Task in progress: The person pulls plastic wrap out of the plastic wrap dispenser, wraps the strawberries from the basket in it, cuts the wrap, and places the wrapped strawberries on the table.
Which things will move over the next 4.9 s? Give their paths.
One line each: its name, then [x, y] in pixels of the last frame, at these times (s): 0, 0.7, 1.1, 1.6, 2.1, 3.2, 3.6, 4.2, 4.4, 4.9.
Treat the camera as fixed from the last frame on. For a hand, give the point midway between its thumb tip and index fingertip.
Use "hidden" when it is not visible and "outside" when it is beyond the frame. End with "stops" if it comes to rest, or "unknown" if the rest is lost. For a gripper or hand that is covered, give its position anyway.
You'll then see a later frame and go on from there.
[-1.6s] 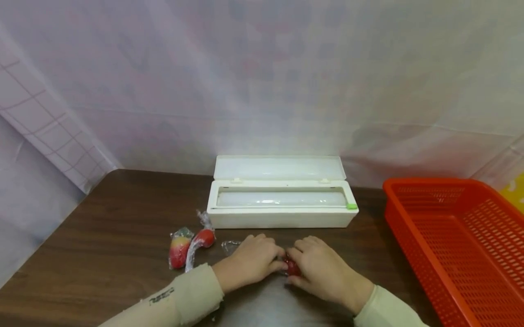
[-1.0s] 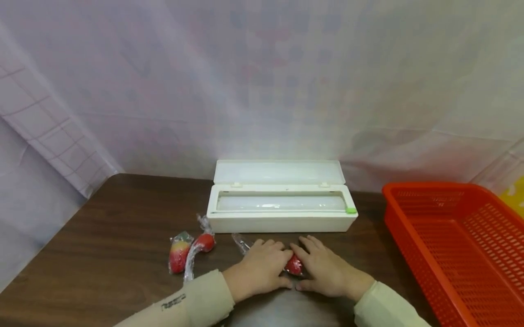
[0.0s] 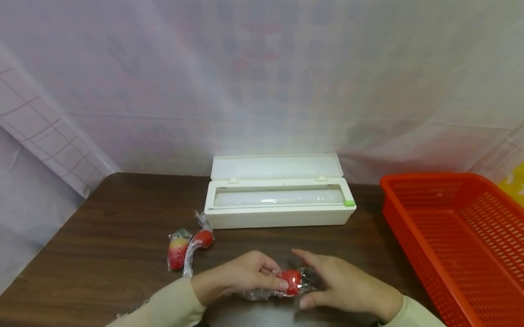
red strawberry in plastic wrap: [289, 282] [294, 291] [291, 294] [290, 280] [287, 276] [268, 261] [270, 274] [270, 286] [262, 273] [276, 292]
left hand: [284, 285] [293, 293] [293, 297] [292, 282] [290, 274] [273, 256] [274, 270] [273, 283] [267, 271] [280, 294]
right hand: [291, 274] [292, 273] [297, 266] [281, 269] [280, 264] [274, 274] [286, 271] [274, 281] [279, 267] [291, 254]

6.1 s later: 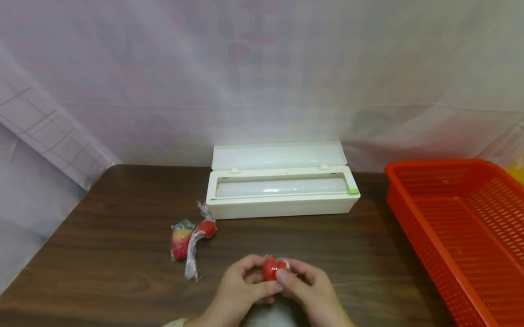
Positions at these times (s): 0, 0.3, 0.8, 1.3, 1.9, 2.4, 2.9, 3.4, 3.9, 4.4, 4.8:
red strawberry in plastic wrap: [274, 270] [274, 261] [270, 264] [252, 248] [246, 241] [252, 248] [235, 225] [256, 245] [253, 244] [245, 266] [246, 254]
left hand: [276, 271] [273, 262] [270, 263] [254, 250] [247, 238] [251, 247] [236, 229] [255, 243] [256, 246] [244, 273] [246, 262]
right hand: [275, 263] [272, 257] [270, 256] [275, 246] [282, 247] [282, 248] [282, 249] [259, 244] [261, 240] [253, 255] [257, 247]

